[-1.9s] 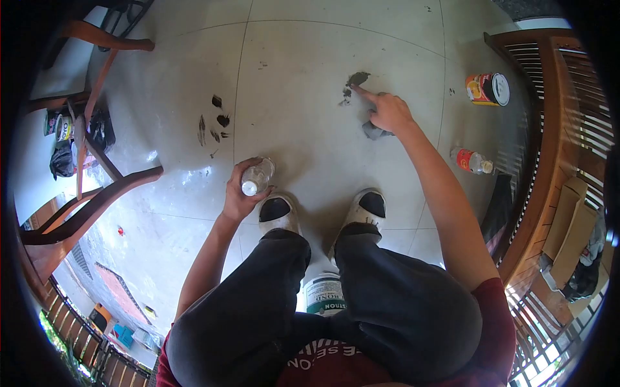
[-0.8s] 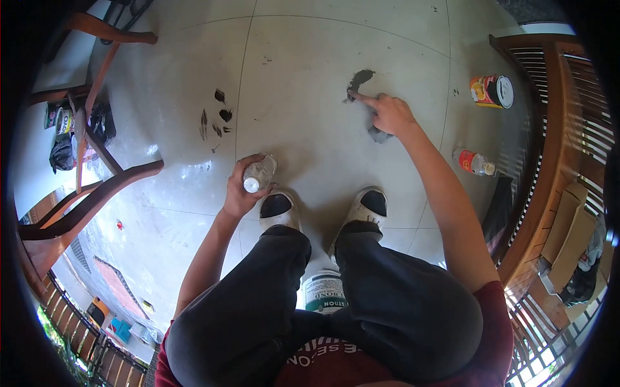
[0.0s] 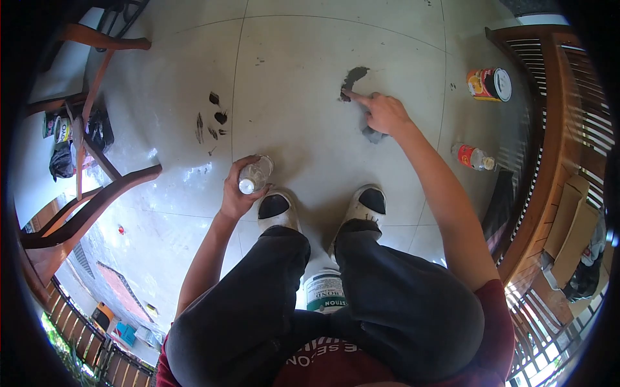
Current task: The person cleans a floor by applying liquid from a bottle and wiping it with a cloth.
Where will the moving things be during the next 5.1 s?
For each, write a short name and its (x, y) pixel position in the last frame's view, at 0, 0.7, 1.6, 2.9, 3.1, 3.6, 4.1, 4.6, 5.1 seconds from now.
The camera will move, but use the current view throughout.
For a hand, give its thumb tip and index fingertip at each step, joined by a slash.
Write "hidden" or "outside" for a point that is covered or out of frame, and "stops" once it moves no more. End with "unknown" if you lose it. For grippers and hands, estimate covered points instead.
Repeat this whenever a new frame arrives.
grey cleaning cloth: (373, 130) (367, 127) (364, 125) (386, 148) (387, 150) (372, 66) (362, 75) (363, 76) (357, 81)
right hand: (374, 117)/(345, 95) (368, 112)/(364, 74) (366, 110)/(351, 77) (406, 140)/(389, 137) (418, 141)/(393, 134) (351, 74)/(361, 60) (340, 86)/(348, 63) (349, 90)/(343, 74) (332, 101)/(346, 69)

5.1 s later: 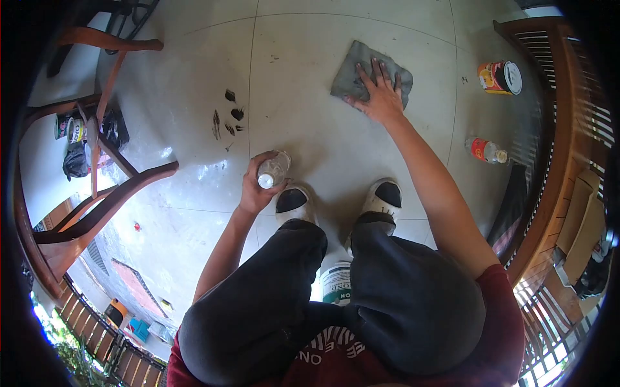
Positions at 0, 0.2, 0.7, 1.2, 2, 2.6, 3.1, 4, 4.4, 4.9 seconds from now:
grey cleaning cloth: (371, 76) (374, 74) (373, 74) (364, 97) (383, 117) (412, 96) stops
right hand: (346, 97)/(359, 64) (352, 89)/(359, 63) (363, 92)/(356, 70) (364, 120)/(352, 100) (392, 136)/(377, 122) (411, 115)/(402, 94) (410, 118)/(404, 94) (409, 118)/(404, 96) (408, 113)/(404, 98) (408, 112)/(405, 102)

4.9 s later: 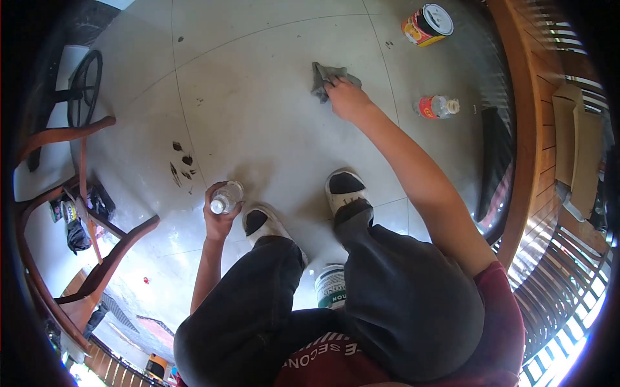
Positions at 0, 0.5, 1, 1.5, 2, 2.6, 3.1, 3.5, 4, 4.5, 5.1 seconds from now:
grey cleaning cloth: (333, 82) (337, 90) (329, 83) (321, 126) (331, 103) (341, 146) (365, 116) (370, 95) (373, 117) (360, 141) (367, 144)
right hand: (335, 101)/(331, 92) (337, 106)/(330, 93) (335, 100)/(331, 89) (333, 143)/(326, 128) (349, 123)/(336, 107) (354, 164)/(337, 155) (363, 126)/(360, 113) (368, 109)/(367, 103) (375, 134)/(367, 122) (364, 151)/(358, 142) (374, 165)/(368, 142)

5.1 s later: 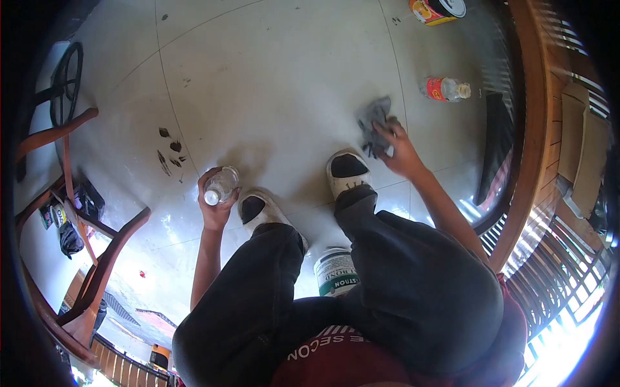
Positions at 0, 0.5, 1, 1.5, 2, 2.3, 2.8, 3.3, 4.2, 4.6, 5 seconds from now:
clear plastic bottle with white cap: (220, 187) (221, 186) (221, 186) (227, 178) (286, 181) (323, 139) (358, 71) (351, 66) (341, 118) (262, 171) (235, 171)
grey cleaning cloth: (377, 127) (362, 112) (338, 88) (329, 105) (307, 114) stops
left hand: (238, 189)/(215, 170) (239, 190)/(216, 171) (239, 190)/(216, 171) (248, 184)/(224, 161) (309, 204)/(289, 157) (304, 189)/(283, 143) (269, 191)/(257, 181) (267, 189)/(257, 179) (282, 188)/(266, 157) (275, 191)/(259, 157) (251, 184)/(231, 155)
right hand: (379, 147)/(373, 123) (368, 136)/(358, 111) (336, 102)/(332, 76) (331, 114)/(326, 93) (304, 203)/(291, 159) (323, 169)/(323, 129) (358, 95)/(371, 71) (355, 89)/(368, 70) (333, 138)/(338, 99) (316, 139)/(308, 115) (339, 92)/(337, 57)

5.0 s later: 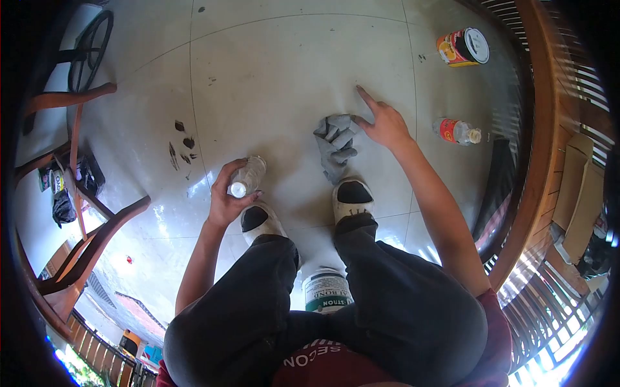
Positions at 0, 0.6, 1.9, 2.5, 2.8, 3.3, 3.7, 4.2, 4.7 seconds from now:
right hand: (357, 120)/(361, 86) (351, 113)/(358, 81) (350, 113)/(359, 83) (351, 113)/(358, 83) (351, 112)/(358, 83) (350, 112)/(358, 83) (350, 111)/(358, 81) (351, 111)/(358, 82) (350, 132)/(362, 103)

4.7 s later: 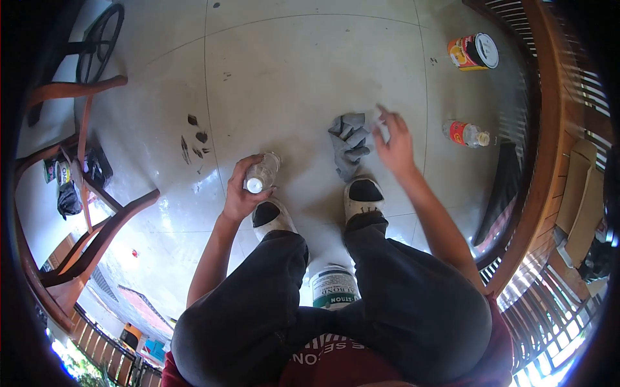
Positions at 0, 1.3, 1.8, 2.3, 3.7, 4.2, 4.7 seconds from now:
grey cleaning cloth: (349, 143) (372, 156) (372, 78) (379, 75) (400, 61) (351, 95) (413, 103)
right hand: (364, 131)/(376, 103) (403, 140)/(374, 136) (348, 106)/(355, 88) (367, 101)/(369, 74) (393, 80)/(398, 58) (357, 114)/(344, 94) (400, 125)/(408, 103)

